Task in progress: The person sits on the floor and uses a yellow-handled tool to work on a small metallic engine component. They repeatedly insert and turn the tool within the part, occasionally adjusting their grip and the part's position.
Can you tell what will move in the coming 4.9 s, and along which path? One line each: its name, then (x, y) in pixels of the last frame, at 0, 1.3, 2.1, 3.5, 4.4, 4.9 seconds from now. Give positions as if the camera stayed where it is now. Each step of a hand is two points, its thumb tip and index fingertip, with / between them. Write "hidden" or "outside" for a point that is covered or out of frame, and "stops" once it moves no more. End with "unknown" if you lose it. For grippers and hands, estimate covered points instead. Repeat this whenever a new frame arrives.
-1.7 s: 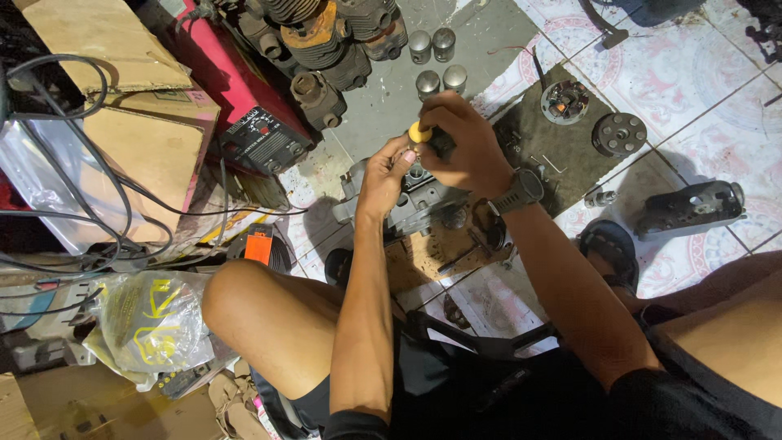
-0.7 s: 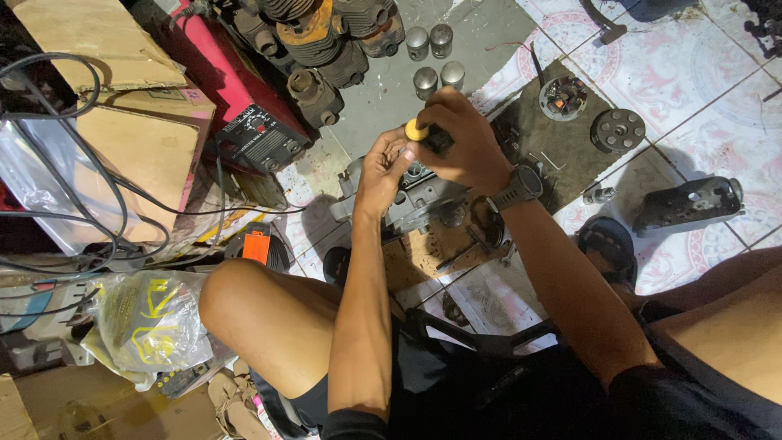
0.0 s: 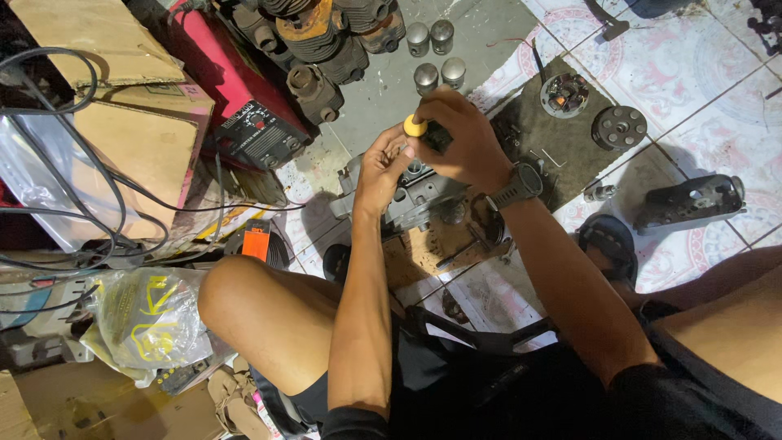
right hand: (414, 135)/(412, 120) (420, 137)/(429, 128) (412, 133)/(418, 120) (421, 131)/(422, 117) (413, 138)/(423, 124) (416, 136)/(421, 124)

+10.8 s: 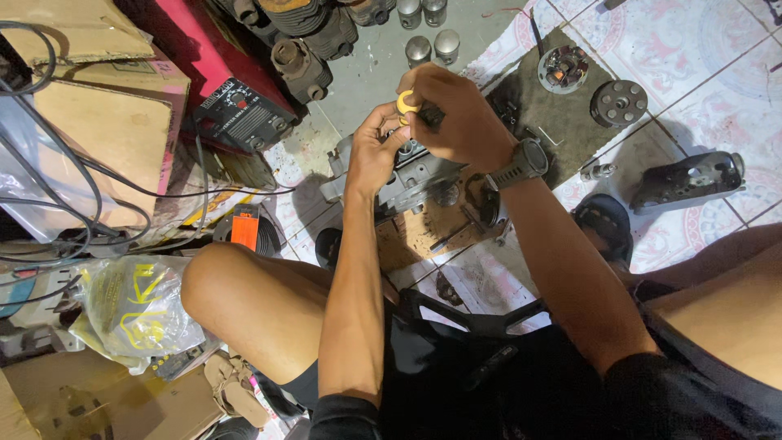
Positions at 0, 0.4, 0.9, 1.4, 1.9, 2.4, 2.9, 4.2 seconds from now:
yellow and black handled screwdriver: (407, 105) (405, 105) (405, 105) (405, 107) (398, 105) (409, 104) (445, 88) (383, 88)
left hand: (412, 126)/(408, 107) (411, 127)/(407, 104) (412, 127)/(406, 104) (412, 129)/(408, 104) (410, 119)/(406, 103) (420, 119)/(412, 99) (454, 114)/(447, 97) (395, 101)/(400, 104)
right hand: (412, 113)/(427, 111) (409, 109)/(418, 111) (410, 110)/(420, 109) (407, 113)/(418, 110) (397, 112)/(410, 110) (418, 117)/(418, 113) (603, 65)/(598, 63) (568, 104)/(579, 84)

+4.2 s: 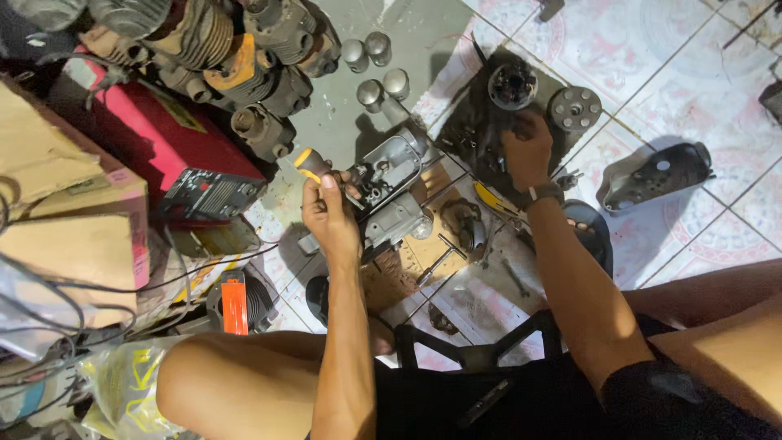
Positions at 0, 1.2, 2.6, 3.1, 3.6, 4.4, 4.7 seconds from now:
yellow and black handled screwdriver: (313, 167) (289, 185) (317, 165) (322, 172) (326, 180) (339, 175) (333, 176)
left hand: (326, 178)/(334, 177) (303, 194)/(303, 186) (335, 186)/(324, 165) (344, 186)/(331, 162) (336, 190)/(344, 169) (357, 198)/(345, 174) (346, 197)/(347, 186)
right hand: (510, 132)/(518, 110) (348, 201)/(335, 197) (335, 183)/(318, 148) (333, 190)/(310, 156) (329, 201)/(309, 175) (337, 194)/(346, 185) (324, 203)/(331, 186)

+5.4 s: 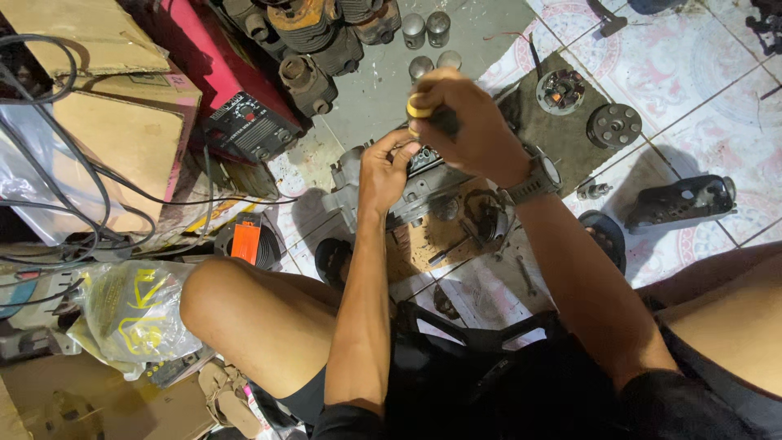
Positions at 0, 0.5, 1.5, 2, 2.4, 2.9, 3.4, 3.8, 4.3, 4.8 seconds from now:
right hand: (417, 124)/(424, 106) (415, 126)/(420, 111) (410, 127)/(419, 103) (413, 127)/(414, 103) (411, 126)/(413, 112) (402, 129)/(426, 112) (400, 131)/(417, 105) (412, 124)/(421, 99) (405, 131)/(415, 106) (405, 123)/(407, 93)

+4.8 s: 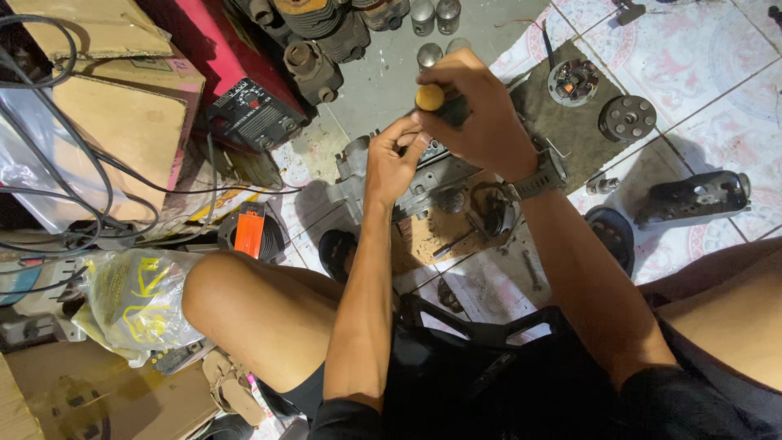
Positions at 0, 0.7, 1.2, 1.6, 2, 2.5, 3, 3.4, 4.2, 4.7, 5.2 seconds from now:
right hand: (417, 113)/(420, 82) (426, 109)/(418, 83) (436, 109)/(416, 78) (415, 117)/(428, 85) (433, 111)/(417, 78) (406, 127)/(426, 84) (421, 112)/(413, 82) (406, 121)/(429, 92) (411, 123)/(432, 88) (433, 112)/(419, 89) (417, 123)/(432, 95)

